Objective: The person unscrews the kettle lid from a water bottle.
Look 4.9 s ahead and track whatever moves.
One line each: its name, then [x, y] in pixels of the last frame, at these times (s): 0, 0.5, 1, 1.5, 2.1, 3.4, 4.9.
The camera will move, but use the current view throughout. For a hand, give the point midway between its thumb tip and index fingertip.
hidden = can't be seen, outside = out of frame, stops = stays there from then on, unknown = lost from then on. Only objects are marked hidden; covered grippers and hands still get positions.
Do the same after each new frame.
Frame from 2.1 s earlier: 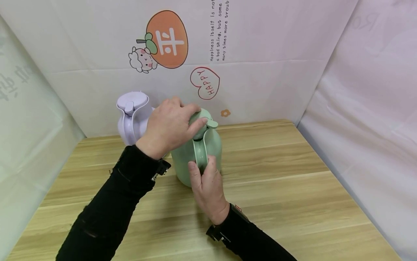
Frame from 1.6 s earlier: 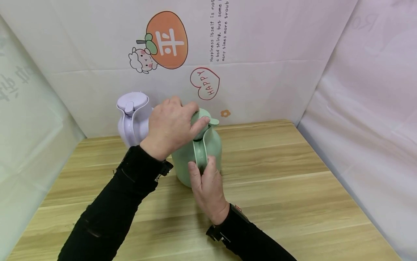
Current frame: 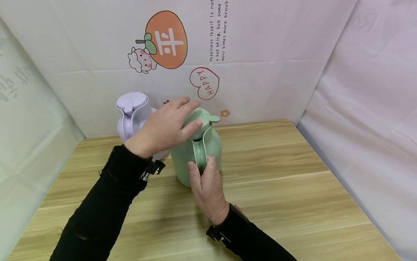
left hand: [205, 113] [205, 119] stops

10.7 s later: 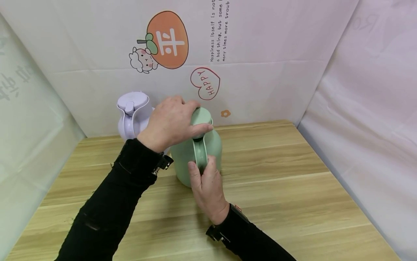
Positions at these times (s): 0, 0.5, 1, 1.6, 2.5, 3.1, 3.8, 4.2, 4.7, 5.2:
green thermos kettle: [197, 152] [196, 152] [196, 152] [196, 151] [196, 150] [198, 148] [203, 145] [207, 143] [212, 140] [216, 139]
green and white kettle lid: [199, 120] [199, 119] [198, 116] [194, 108] [174, 110] [156, 122] [162, 135] [166, 140] [172, 143] [179, 146]
left hand: [208, 120] [206, 121] [205, 113] [199, 98] [171, 102] [150, 114] [156, 129] [160, 135] [166, 140] [174, 142]
right hand: [199, 161] [199, 161] [199, 160] [199, 161] [199, 160] [206, 155] [216, 147] [223, 145] [229, 143] [233, 141]

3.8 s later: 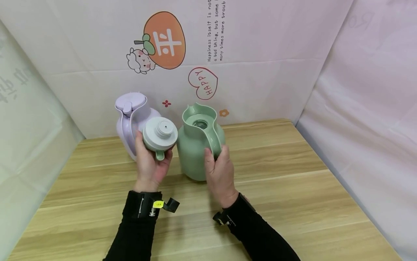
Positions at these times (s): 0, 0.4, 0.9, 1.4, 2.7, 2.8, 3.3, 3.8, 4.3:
green thermos kettle: [201, 144] [204, 142] [210, 140] [214, 138] [222, 132] [222, 131] [224, 130] [226, 127] [228, 126]
green and white kettle lid: [160, 135] [164, 140] [171, 143] [177, 146] [189, 148] [189, 148] [189, 148] [193, 148] [194, 146]
left hand: [154, 129] [158, 135] [164, 140] [172, 142] [195, 154] [196, 155] [197, 157] [198, 156] [200, 154]
right hand: [214, 147] [221, 144] [227, 142] [231, 140] [238, 133] [239, 133] [241, 130] [243, 128] [245, 125]

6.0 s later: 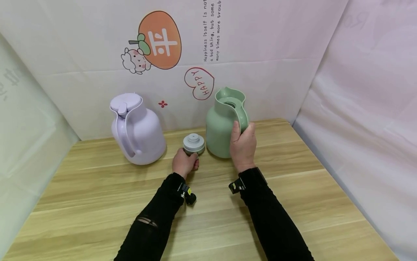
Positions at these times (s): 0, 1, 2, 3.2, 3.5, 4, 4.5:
left hand: [198, 154] [199, 155] [200, 155] [190, 153] [186, 154] [187, 164] [187, 170]
right hand: [244, 123] [243, 121] [242, 119] [240, 123] [241, 129] [211, 152] [203, 163]

